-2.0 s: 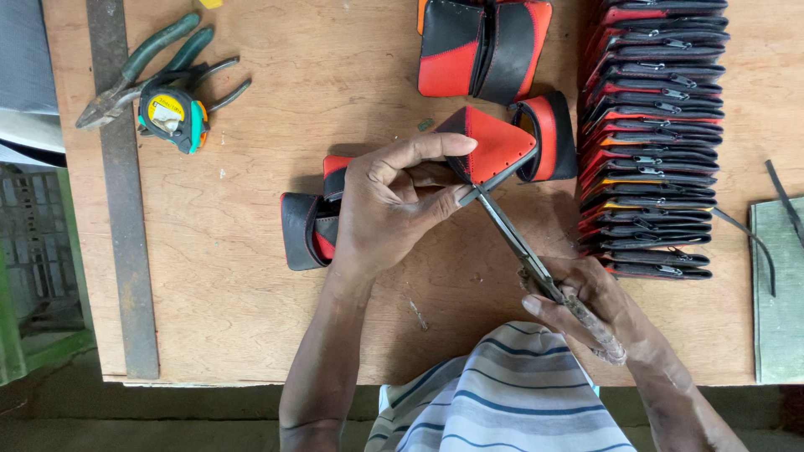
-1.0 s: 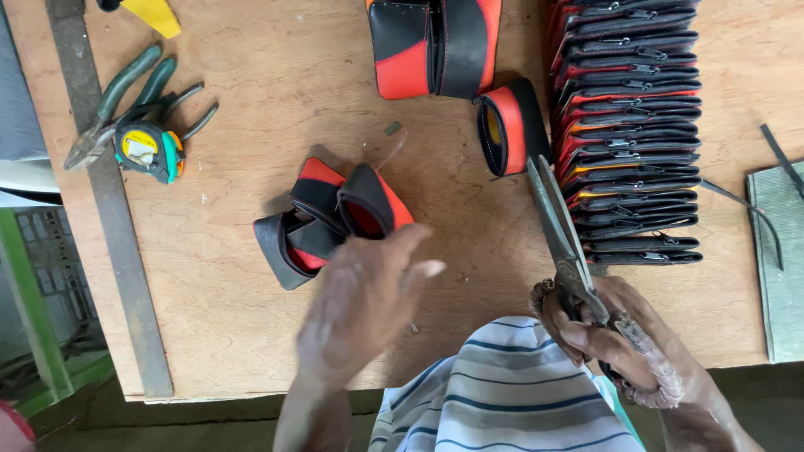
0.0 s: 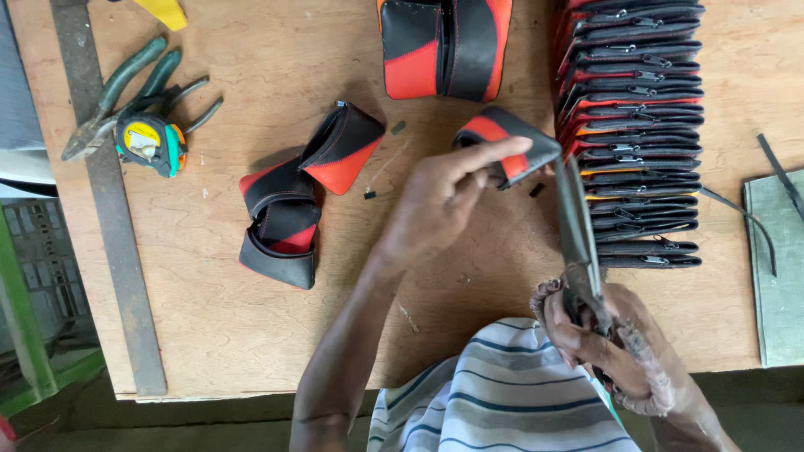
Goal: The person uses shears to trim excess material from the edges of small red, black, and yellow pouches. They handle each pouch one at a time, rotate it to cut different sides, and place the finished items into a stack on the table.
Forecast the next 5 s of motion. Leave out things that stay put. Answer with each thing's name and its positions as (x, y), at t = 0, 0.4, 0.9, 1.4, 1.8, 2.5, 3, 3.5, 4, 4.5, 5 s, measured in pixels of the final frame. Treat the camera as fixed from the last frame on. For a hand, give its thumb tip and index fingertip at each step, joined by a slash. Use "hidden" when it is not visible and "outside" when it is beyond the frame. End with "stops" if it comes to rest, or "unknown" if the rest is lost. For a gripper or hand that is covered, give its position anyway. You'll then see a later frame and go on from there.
metal shears with wrapped handles: (585, 279) (535, 289) (519, 293) (517, 293) (517, 287) (519, 289) (512, 274) (515, 237) (521, 238) (518, 247) (511, 248)
black pouch with red stripe: (507, 146) (466, 159) (470, 161) (469, 164) (471, 167) (466, 162) (355, 187) (279, 156) stops
red and black pouch: (411, 50) (411, 50) (411, 50) (411, 50) (411, 50) (411, 50) (411, 50) (411, 50) (456, 145) (434, 161) (444, 167)
black and red pouch: (479, 49) (479, 49) (479, 49) (479, 49) (479, 49) (479, 49) (479, 49) (479, 49) (507, 119) (515, 142) (515, 142)
left hand: (487, 173)/(523, 140) (445, 198)/(441, 135) (440, 198)/(440, 146) (443, 200)/(444, 150) (446, 207)/(448, 159) (453, 224)/(451, 165) (395, 262)/(397, 198) (404, 130)/(383, 108) (480, 193)/(461, 84) (446, 195)/(425, 89) (463, 208)/(430, 112)
right hand: (547, 329)/(560, 333) (526, 338)/(527, 331) (511, 341)/(524, 340) (510, 341)/(527, 340) (512, 329)/(509, 312) (507, 327)/(523, 326) (505, 308)/(510, 314) (505, 280)/(508, 288) (510, 274)/(516, 291) (504, 274)/(515, 299) (500, 268)/(513, 297)

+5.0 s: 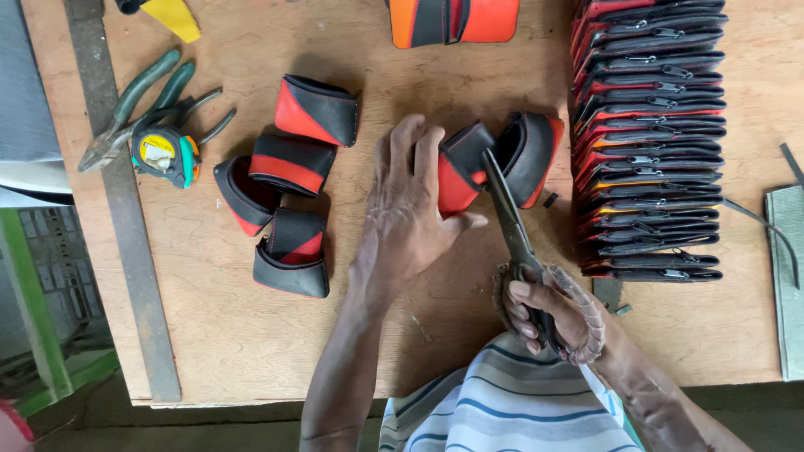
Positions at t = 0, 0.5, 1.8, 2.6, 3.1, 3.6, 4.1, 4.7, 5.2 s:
metal shears with wrapped handles: (524, 260) (562, 245) (620, 181) (585, 282) (526, 303) (525, 297) (525, 293) (530, 303) (575, 299)
red and black pouch: (455, 180) (440, 223) (480, 200) (459, 167) (478, 182) (492, 183) (492, 176) (484, 168) (379, 144)
black and red pouch: (530, 158) (491, 228) (554, 168) (556, 177) stops
black pouch with red edge: (470, 148) hidden (532, 243) stops
left hand: (475, 222)/(441, 128) (453, 254)/(479, 206) (472, 234)/(493, 212) (427, 187)/(435, 155) (446, 204)/(455, 171) (454, 216)/(463, 181) (456, 214)/(464, 182) (468, 227)/(465, 166) (401, 183)/(365, 114)
right hand: (513, 281)/(527, 310) (504, 284)/(557, 247) (574, 204)/(625, 208) (576, 340)/(566, 337) (521, 346)/(525, 340) (521, 346)/(522, 332) (514, 331)/(522, 325) (521, 342)/(534, 340) (565, 346)/(569, 348)

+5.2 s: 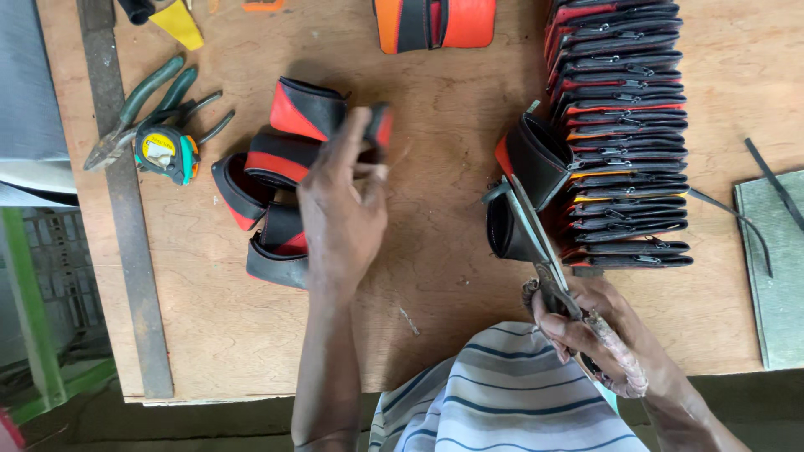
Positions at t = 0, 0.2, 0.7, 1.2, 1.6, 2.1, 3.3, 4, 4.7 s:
metal shears with wrapped handles: (553, 279) (550, 275) (588, 262) (583, 264) (543, 277) (517, 287) (518, 281) (542, 280) (559, 265)
red and black pouch: (308, 109) (308, 109) (308, 109) (308, 109) (308, 109) (308, 109) (308, 109) (277, 99) (265, 95)
black pouch with red stripe: (281, 158) (281, 158) (281, 158) (281, 158) (281, 158) (281, 158) (281, 158) (246, 155) (232, 159)
black pouch with red corner: (242, 192) (242, 192) (242, 192) (242, 192) (242, 192) (242, 192) (242, 192) (221, 197) (212, 204)
red and black pouch: (369, 136) (375, 145) (367, 165) (367, 165) (367, 165) (367, 165) (367, 165) (305, 174) (303, 174)
black and red pouch: (535, 159) (535, 159) (535, 159) (458, 148) (464, 169) (480, 177) (484, 168) (349, 113) (372, 121)
left hand: (388, 167)/(354, 101) (407, 156)/(359, 98) (508, 162)/(522, 118) (469, 172)/(455, 138) (453, 201)/(462, 137) (449, 191)/(467, 159) (440, 200)/(457, 177) (389, 159)/(352, 97) (489, 213)/(467, 194)
right hand: (544, 323)/(549, 327) (545, 319)/(543, 323) (584, 310)/(567, 313) (574, 311)/(563, 311) (533, 313)/(532, 324) (512, 327)/(508, 327) (504, 314)/(522, 327) (533, 312)/(535, 325) (561, 304)/(542, 309)

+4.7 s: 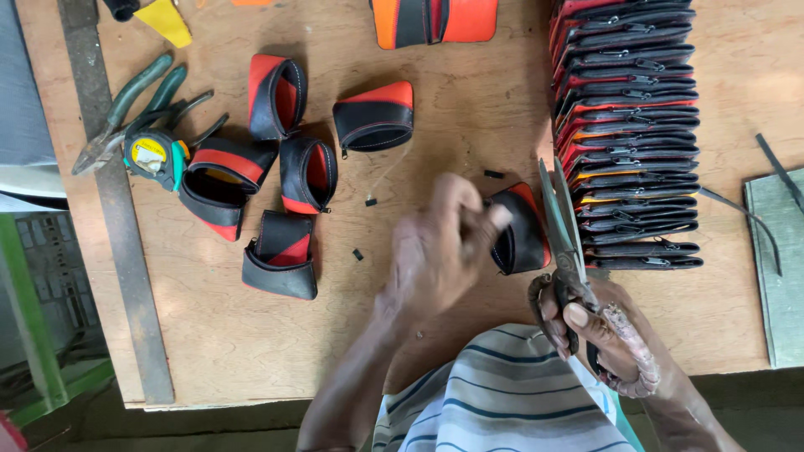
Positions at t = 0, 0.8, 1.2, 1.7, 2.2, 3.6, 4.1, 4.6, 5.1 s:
metal shears with wrapped handles: (569, 271) (546, 279) (531, 280) (538, 280) (539, 276) (575, 276) (499, 247) (486, 251) (495, 300)
black and red pouch: (374, 117) (374, 117) (374, 117) (374, 117) (374, 117) (268, 117) stops
black pouch with red edge: (519, 229) (466, 164) (463, 164) (472, 166) (476, 166) (324, 128) (319, 132) stops
left hand: (497, 219)/(474, 199) (444, 197)/(442, 142) (443, 196)/(436, 145) (454, 203)/(449, 152) (457, 202)/(455, 154) (407, 181)/(350, 110) (448, 197)/(452, 159) (446, 164)/(446, 141) (451, 164)/(447, 122)
right hand: (572, 313)/(551, 316) (538, 331)/(526, 333) (521, 334)/(510, 322) (519, 325)/(515, 320) (521, 321)/(524, 321) (561, 315)/(567, 328) (517, 310)/(519, 276) (482, 295)/(483, 236) (454, 189)/(446, 129)

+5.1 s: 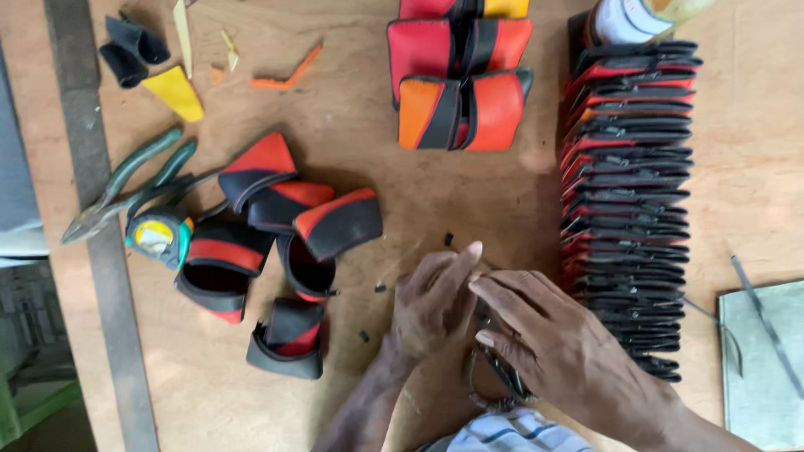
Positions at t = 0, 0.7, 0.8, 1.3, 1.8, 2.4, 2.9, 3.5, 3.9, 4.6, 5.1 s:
orange, black and red pouch: (428, 113) (428, 113) (408, 133) hidden hidden (430, 304) (448, 339) (439, 370) (438, 385) (417, 372) (413, 374)
orange-red pouch: (495, 110) (495, 110) (476, 135) (482, 153) (489, 216) (486, 294) (503, 320) (500, 348) (517, 349) (520, 340) (551, 396)
crimson and black pouch: hidden hidden hidden hidden hidden hidden hidden hidden (483, 424) (471, 408) outside
crimson and black pouch: (421, 50) (421, 50) (421, 50) (419, 66) (427, 157) (422, 251) (438, 291) (455, 330) stops
orange-red and black pouch: (498, 44) (498, 44) (498, 44) (481, 65) (483, 152) (479, 247) (492, 285) (537, 322) stops
crimson and black pouch: (431, 8) (431, 8) (431, 8) (426, 23) (420, 116) (428, 201) (445, 247) (446, 278) stops
yellow and black pouch: (505, 8) (505, 8) (505, 8) (490, 29) (475, 110) (484, 199) (497, 237) (529, 269) stops
left hand: (470, 282)/(472, 251) (472, 174)/(419, 103) (479, 158)/(408, 62) (475, 68)/outside (471, 153)/(415, 74) (423, 259)/(404, 196) (429, 288)/(416, 237) (429, 311)/(422, 274) (446, 390)/(443, 351) (420, 364)/(402, 325) (406, 362)/(402, 319)
right hand: (483, 342)/(478, 281) (479, 203)/(468, 122) (492, 187)/(477, 98) (481, 149)/outside (481, 220)/(473, 90) (481, 313)/(486, 190) (511, 340)/(498, 236) (488, 389)/(497, 338) (492, 372)/(492, 347) (482, 367)/(484, 354) (500, 413)/(482, 377)

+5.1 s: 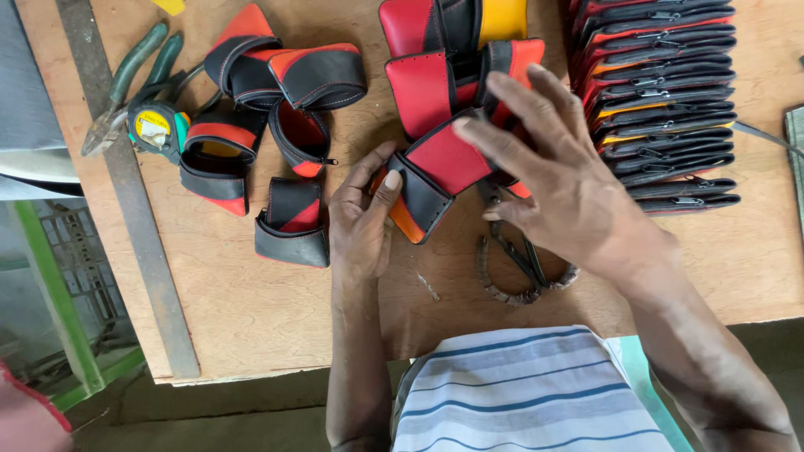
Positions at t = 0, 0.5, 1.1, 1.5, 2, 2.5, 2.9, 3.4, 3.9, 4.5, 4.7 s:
metal shears with wrapped handles: (505, 226) (505, 226) (522, 227) (537, 259) (565, 282) (536, 293) (521, 293) (518, 287) (524, 285) (521, 294) (535, 286)
orange, black and red pouch: (410, 198) (418, 200) (440, 214) (440, 210) (444, 194) (445, 192) (455, 183) (465, 182) (469, 179) (405, 159) (314, 166)
crimson and black pouch: (450, 154) (478, 159) stops
left hand: (398, 176)/(394, 144) (447, 246)/(435, 179) (463, 229)/(435, 176) (452, 226)/(432, 202) (426, 217)/(419, 177) (421, 204)/(415, 174) (428, 205)/(418, 173) (438, 207)/(429, 181) (444, 209)/(436, 184) (422, 219)/(385, 167) (365, 192)/(335, 157)
right hand: (500, 205)/(464, 130) (521, 190)/(525, 161) (539, 279)/(570, 240) (567, 307)/(586, 269) (563, 319)/(583, 308) (536, 346)/(536, 324) (515, 345)/(528, 327) (514, 342)/(530, 326) (513, 327)/(533, 322) (517, 339)/(531, 324) (527, 320)/(527, 293)

